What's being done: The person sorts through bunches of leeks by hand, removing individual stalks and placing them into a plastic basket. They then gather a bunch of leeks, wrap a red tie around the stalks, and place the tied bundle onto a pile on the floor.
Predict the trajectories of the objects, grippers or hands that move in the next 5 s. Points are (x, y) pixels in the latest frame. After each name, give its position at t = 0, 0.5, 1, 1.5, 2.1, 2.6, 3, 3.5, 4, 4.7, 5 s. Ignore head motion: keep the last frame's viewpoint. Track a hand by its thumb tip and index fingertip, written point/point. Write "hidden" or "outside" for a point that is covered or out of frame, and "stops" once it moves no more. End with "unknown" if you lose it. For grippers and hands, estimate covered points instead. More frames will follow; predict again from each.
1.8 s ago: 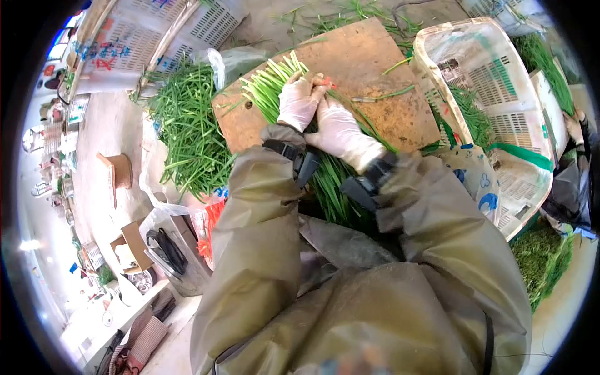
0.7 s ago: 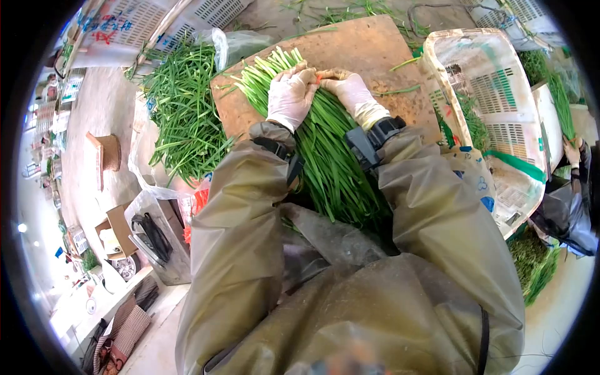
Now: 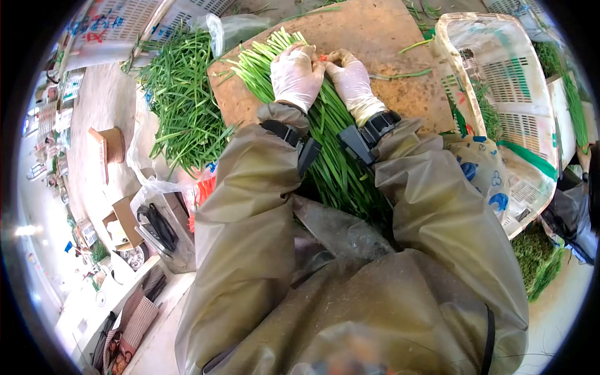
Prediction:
large bundle of green leeks: (326, 127) (327, 124) (320, 126) (326, 127) (376, 192) (432, 198) (423, 175) (324, 143) (312, 144) (304, 129) (320, 144)
red plastic tie: (322, 59) (317, 59) (303, 69) (291, 79) (271, 111) (293, 182) (282, 189) (341, 103) (348, 120) (343, 107) (347, 112)
left hand: (320, 61)/(315, 48) (315, 59)/(312, 53) (321, 83)/(292, 51) (280, 105)/(247, 93) (334, 170)/(376, 139) (325, 152)/(387, 131) (291, 154)/(357, 133) (300, 162)/(269, 105) (270, 162)/(246, 110) (316, 163)/(283, 103) (328, 140)/(276, 73)
right hand: (323, 60)/(325, 59) (321, 55)/(320, 57) (311, 40)/(311, 45) (338, 29)/(341, 46) (389, 197)/(379, 111) (328, 161)/(352, 141) (326, 159)/(350, 140) (326, 170)/(324, 151) (434, 102)/(427, 88) (376, 113)/(390, 112) (377, 130)/(378, 128)

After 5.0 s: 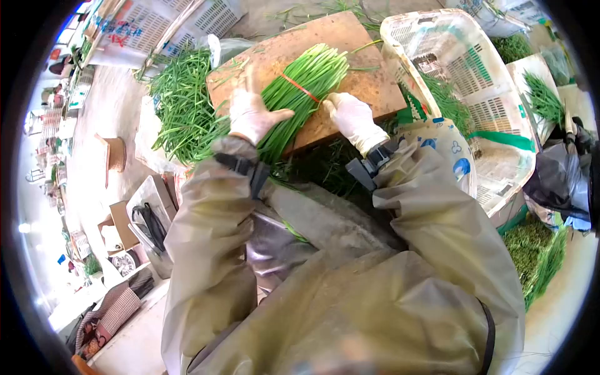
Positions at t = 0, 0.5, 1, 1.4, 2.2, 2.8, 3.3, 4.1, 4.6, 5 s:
large bundle of green leeks: (279, 108) (273, 100) (277, 100) (281, 94) (223, 87) (279, 167) (207, 262) (268, 229) (213, 251) (179, 268)
red plastic tie: (302, 89) (296, 78) (309, 92) (303, 126) (295, 147) (288, 166) (218, 256) (282, 234) (247, 237) (209, 249)
single long leek leaf: hidden hidden hidden hidden hidden hidden hidden (455, 132) (372, 340) (359, 325)
left hand: (287, 108)/(250, 61) (305, 89)/(278, 71) (311, 102)/(284, 57) (310, 112)/(268, 49) (219, 107)/(216, 82) (230, 166)/(253, 132) (202, 268)/(224, 239) (222, 236)/(233, 212) (192, 248)/(191, 213) (159, 268)/(153, 234)
right hand: (326, 101)/(330, 103) (306, 65)/(301, 78) (373, 67)/(368, 74) (330, 166)/(325, 180) (288, 88)/(292, 68) (356, 135)/(330, 110) (359, 267)/(341, 250) unknown

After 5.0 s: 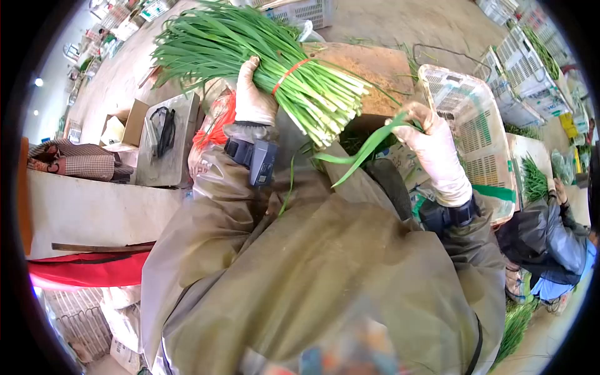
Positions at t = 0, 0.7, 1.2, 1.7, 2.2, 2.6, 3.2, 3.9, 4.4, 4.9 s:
large bundle of green leeks: (267, 64) (257, 52) (254, 59) (251, 62) (258, 66) (257, 60) (283, 62) (318, 92) (300, 73) (327, 92)
red plastic tie: (290, 72) (291, 67) (290, 70) (276, 65) (280, 66) (295, 77) (320, 87) (328, 103) (313, 84) (345, 136)
left hand: (252, 58)/(260, 48) (252, 48)/(255, 41) (252, 51)/(255, 45) (238, 51)/(243, 45) (243, 54)/(250, 47) (259, 55)/(260, 48) (299, 53)/(295, 50) (306, 87)/(327, 82) (294, 72)/(303, 67) (336, 112)/(332, 99)
right hand: (389, 126)/(391, 121) (354, 103)/(346, 93) (392, 125)/(396, 119) (388, 105)/(392, 98) (388, 111)/(391, 101) (353, 97)/(348, 90) (343, 93)/(352, 68) (351, 94)/(359, 89) (407, 117)/(404, 109) (376, 145)/(384, 148)

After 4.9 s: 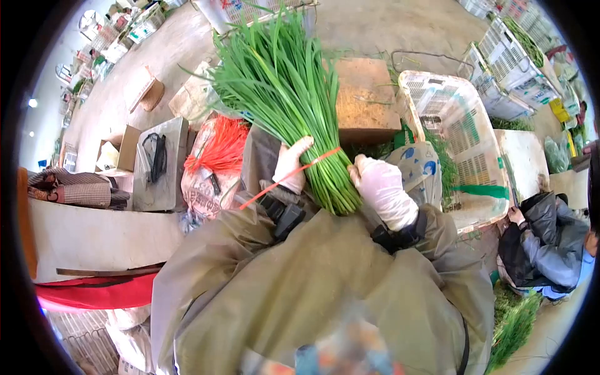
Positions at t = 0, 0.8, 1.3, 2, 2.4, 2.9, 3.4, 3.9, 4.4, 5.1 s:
large bundle of green leeks: (300, 117) (328, 111) (339, 118) (339, 112) (342, 92) (293, 91) (260, 127) (169, 259) (158, 329) (224, 360)
red plastic tie: (321, 158) (339, 170) (347, 165) (349, 169) (345, 156) (314, 136) (255, 127) (172, 292) (158, 333) (221, 352)
left hand: (309, 136)/(306, 123) (343, 145)/(330, 122) (343, 144)/(326, 122) (344, 146)/(327, 119) (310, 111)/(308, 98) (277, 116)/(271, 106) (192, 200)/(188, 185) (192, 225)/(201, 205) (166, 291)/(165, 280) (221, 339)/(225, 341)
right hand: (352, 165)/(361, 167) (369, 120)/(366, 115) (351, 114)/(357, 114) (368, 111)/(354, 114) (365, 102)/(364, 96) (334, 107)/(325, 100) (296, 107)/(281, 129) (208, 230)/(207, 212) (237, 164)/(234, 157) (269, 132)/(269, 128)

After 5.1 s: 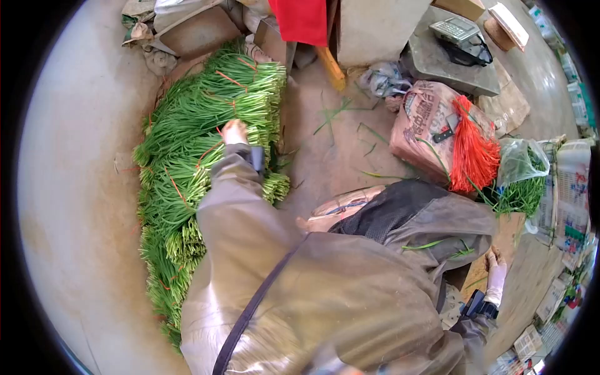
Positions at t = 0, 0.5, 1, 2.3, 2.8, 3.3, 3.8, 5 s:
large bundle of green leeks: (211, 145) (229, 136) (229, 136) hidden hidden hidden hidden hidden
red plastic tie: (220, 133) (237, 136) hidden hidden hidden hidden hidden hidden
red plastic tie: hidden hidden hidden (485, 142) (508, 165) (490, 264) (485, 263) (485, 263)
small bunch of green leeks: (405, 330) (405, 330) (405, 330) (405, 330) (405, 330) (405, 330) (420, 306) (408, 318)
left hand: (234, 116)/(232, 121) (414, 178)/(416, 172) (480, 174)/(477, 172) (503, 156)/(499, 152) (523, 186)/(522, 183) (484, 294)/(491, 293) stops
right hand: (492, 249)/(493, 243) (481, 264)/(482, 260) (462, 262)/(480, 261) (485, 285)/(487, 290) (471, 283)/(475, 278) (467, 333)/(471, 329) (443, 317)/(440, 322) (428, 341)/(428, 341)

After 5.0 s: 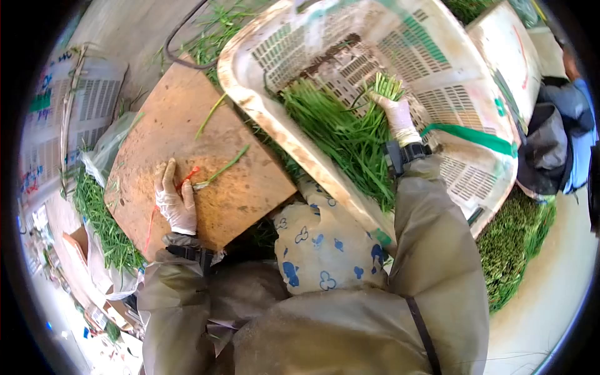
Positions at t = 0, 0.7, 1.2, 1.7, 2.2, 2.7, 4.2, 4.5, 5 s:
red plastic tie: (173, 186) (157, 202) stops
small bunch of green leeks: (361, 127) hidden (197, 371) (212, 359) outside outside outside outside outside
left hand: (185, 180)/(172, 161) (450, 366)/(579, 230) (192, 352)/(204, 349) (173, 314)/(188, 291) outside outside outside outside outside

